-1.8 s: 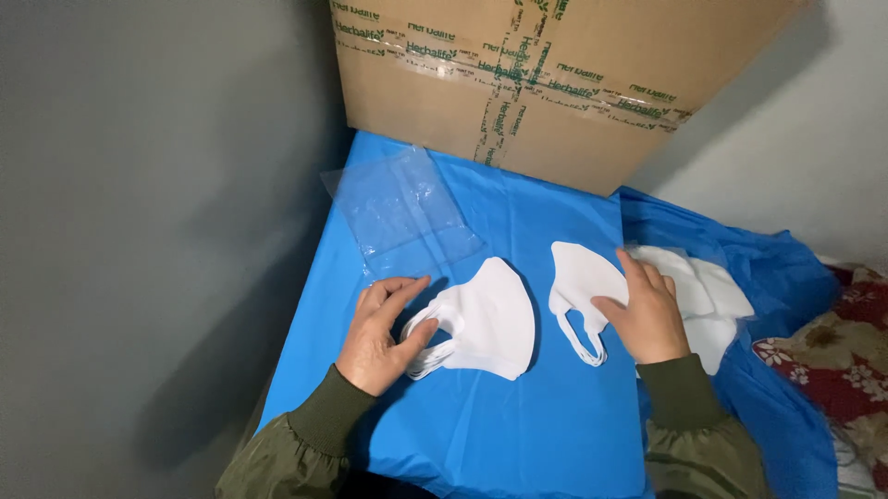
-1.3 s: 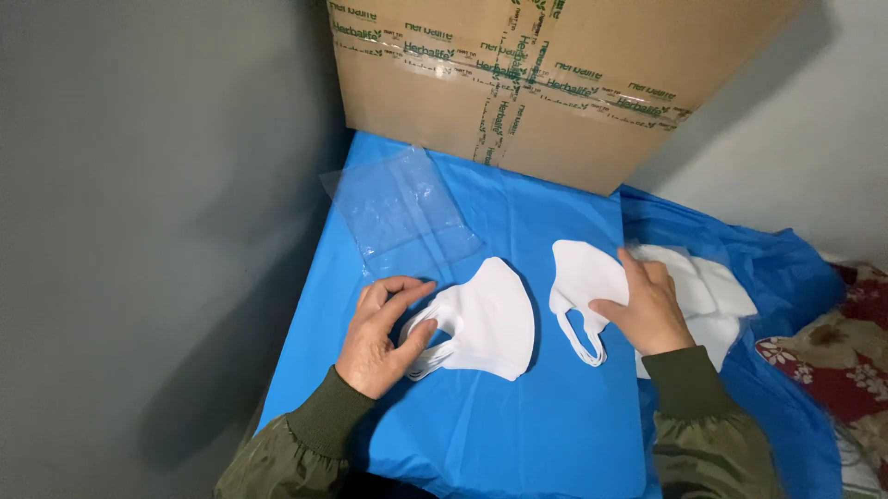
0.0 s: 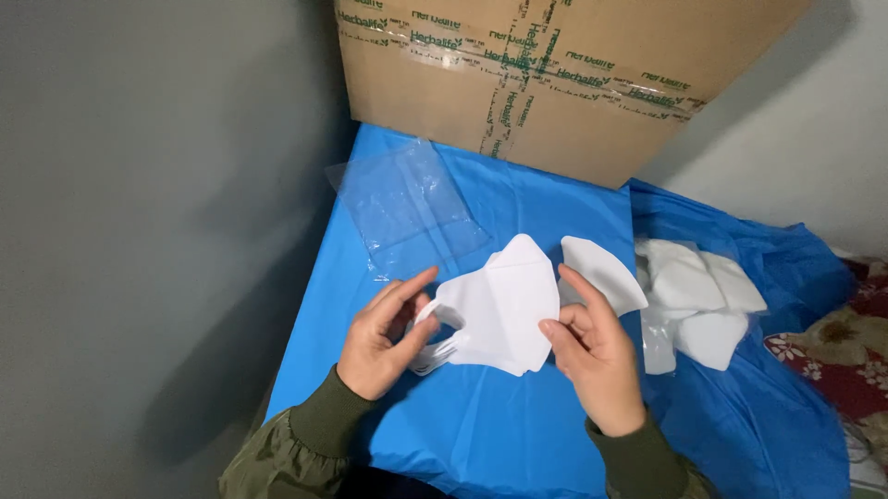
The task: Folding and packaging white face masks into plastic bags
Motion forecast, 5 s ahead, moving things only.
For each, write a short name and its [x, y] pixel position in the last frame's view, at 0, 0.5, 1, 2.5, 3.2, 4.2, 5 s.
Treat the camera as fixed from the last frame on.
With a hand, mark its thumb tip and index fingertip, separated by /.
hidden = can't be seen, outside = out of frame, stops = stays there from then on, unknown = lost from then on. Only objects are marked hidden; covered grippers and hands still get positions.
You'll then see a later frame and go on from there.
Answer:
white face mask: [505, 302] [490, 311] [491, 313] [493, 314] hidden hidden hidden
white face mask: [605, 273] [605, 273] [605, 273] [593, 284] [510, 300] [492, 313] [496, 312]
left hand: [435, 318]/[435, 271] [431, 315]/[440, 285] [424, 320]/[452, 305] [439, 316]/[438, 280] [429, 310]/[430, 274] [420, 321]/[443, 296] [436, 313]/[447, 294]
right hand: [545, 324]/[560, 267] [537, 318]/[537, 283] [532, 320]/[519, 298] [622, 288]/[630, 276] [557, 316]/[565, 273] [532, 327]/[523, 299] [618, 287]/[627, 272]

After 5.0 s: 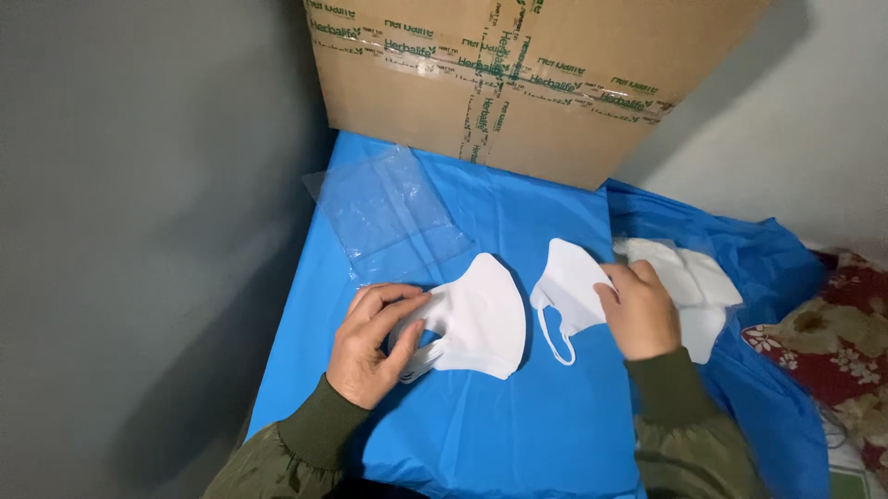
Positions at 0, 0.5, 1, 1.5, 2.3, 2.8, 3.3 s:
stack of white face masks: [475, 320] [475, 320] [475, 320] [479, 322] [489, 353] [481, 360] [481, 358]
white face mask: [573, 284] [520, 308] [477, 311] hidden hidden hidden hidden
left hand: [419, 319]/[429, 300] [455, 325]/[462, 278] [418, 314]/[422, 285] [476, 299]/[441, 282] [486, 358]/[469, 337] [479, 366]/[463, 331] [484, 365]/[456, 353]
right hand: [599, 287]/[607, 271] [568, 328]/[571, 271] [519, 319]/[531, 274] [511, 334]/[538, 282] [492, 366]/[521, 302] [491, 382]/[516, 312] [491, 373]/[517, 311]

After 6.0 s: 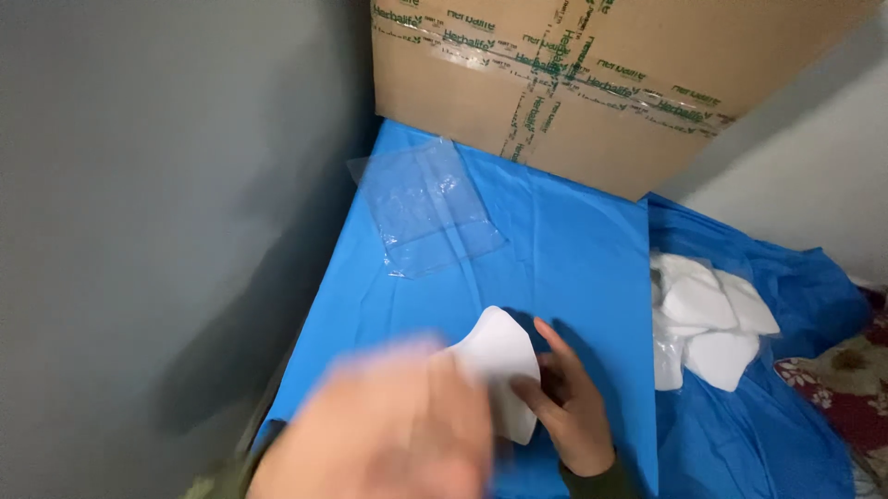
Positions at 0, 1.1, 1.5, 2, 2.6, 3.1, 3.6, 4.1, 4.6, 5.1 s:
stack of white face masks: [497, 367] [466, 342] [466, 339] [467, 333] [473, 327] [459, 320] [456, 313] [462, 312] [467, 302] [466, 293]
clear plastic bag: [427, 208] [463, 244] [472, 241] [470, 239] [474, 244] [468, 250] [468, 247] [470, 246] [466, 247] [459, 243]
left hand: [458, 406]/[484, 420] [444, 283]/[429, 285] [443, 264]/[434, 274] [447, 273]/[434, 274] [458, 314]/[440, 273] [449, 298]/[439, 278] [428, 289]/[434, 276] [419, 302]/[426, 257] [423, 308]/[433, 264] [424, 304]/[432, 262]
right hand: [516, 377]/[540, 322] [495, 336]/[504, 279] [491, 335]/[486, 293] [495, 330]/[481, 304] [504, 320]/[494, 294] [489, 330]/[470, 291] [489, 339]/[458, 286] [482, 330]/[463, 284] [494, 332]/[460, 275] [497, 309]/[455, 263]

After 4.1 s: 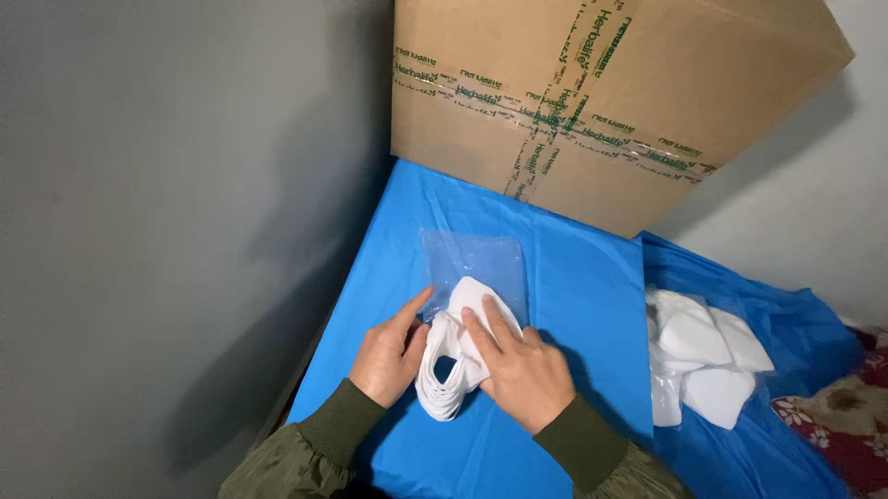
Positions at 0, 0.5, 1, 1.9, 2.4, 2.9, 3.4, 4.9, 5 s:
stack of white face masks: [465, 340] [470, 331] [469, 322] [465, 304] [440, 274] [469, 290] [450, 275] [472, 279] [471, 279]
clear plastic bag: [473, 277] [469, 278] [464, 275] [454, 269] [433, 265] [461, 283] [446, 281] [469, 282] [468, 282]
left hand: [424, 330]/[432, 288] [428, 336]/[438, 294] [429, 332]/[438, 292] [424, 336]/[431, 288] [422, 336]/[429, 285] [447, 344]/[422, 291] [424, 345]/[419, 284] [444, 292]/[454, 262] [428, 302]/[443, 264]
right hand: [483, 358]/[467, 313] [495, 360]/[464, 305] [497, 339]/[460, 293] [487, 338]/[445, 288] [453, 300]/[409, 265] [470, 323]/[439, 276] [462, 302]/[425, 257] [478, 331]/[475, 298] [477, 332]/[476, 299]

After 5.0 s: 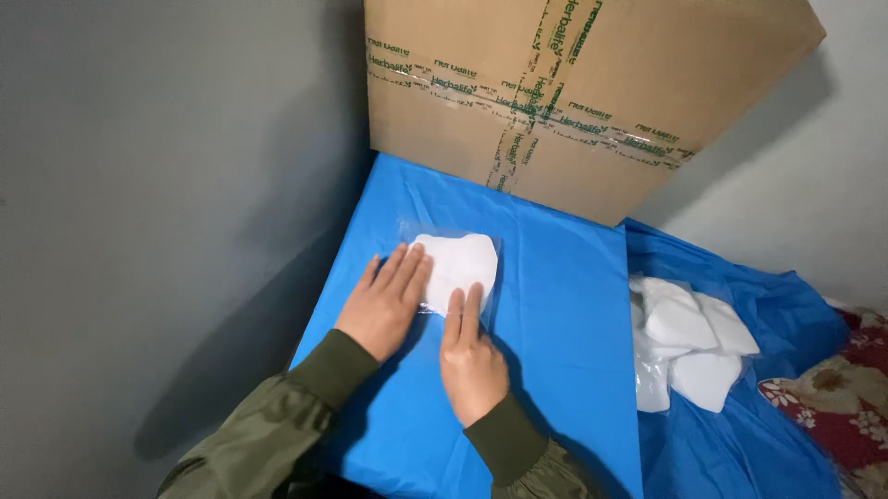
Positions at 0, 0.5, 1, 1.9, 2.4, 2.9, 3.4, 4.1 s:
stack of white face masks: [455, 272] [449, 283] [450, 299] [454, 302] [456, 299] [454, 302] [456, 321] [827, 362]
clear plastic bag: [452, 274] [448, 288] [449, 308] [453, 311] [454, 306] [452, 300] [453, 318] [829, 356]
left hand: [412, 296]/[427, 258] [427, 332]/[427, 277] [410, 359]/[414, 306] [408, 343]/[401, 335] [420, 409]/[414, 337] [405, 326]/[392, 320] [429, 348]/[435, 338] [475, 409]/[471, 348]
right hand: [463, 325]/[460, 292] [451, 352]/[441, 319] [471, 371]/[450, 335] [519, 423]/[477, 374] [497, 376]/[488, 360] [495, 335]/[493, 347] [509, 345]/[508, 331] [819, 430]/[878, 392]

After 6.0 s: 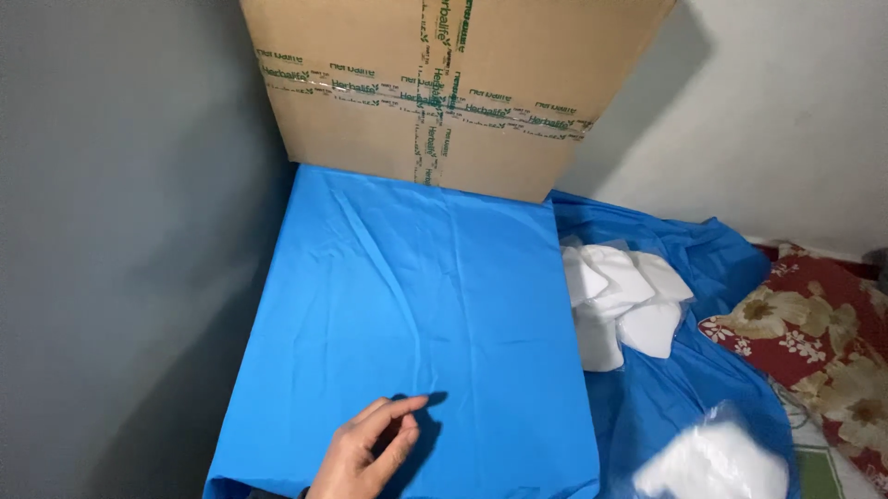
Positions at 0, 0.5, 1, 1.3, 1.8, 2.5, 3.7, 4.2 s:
stack of white face masks: hidden [461, 333] [440, 331] [461, 335] [519, 295] stops
clear plastic bag: hidden [460, 335] [433, 274] [360, 245] [355, 245] [349, 232] stops
white face mask: hidden hidden hidden hidden hidden [538, 268] [430, 335] [430, 332]
left hand: [414, 428]/[427, 399] [435, 296]/[441, 295] [401, 200]/[403, 212] [328, 176]/[330, 182] [401, 340]/[374, 288] [375, 353]/[366, 309] [359, 342]/[370, 326] [367, 346]/[369, 325]

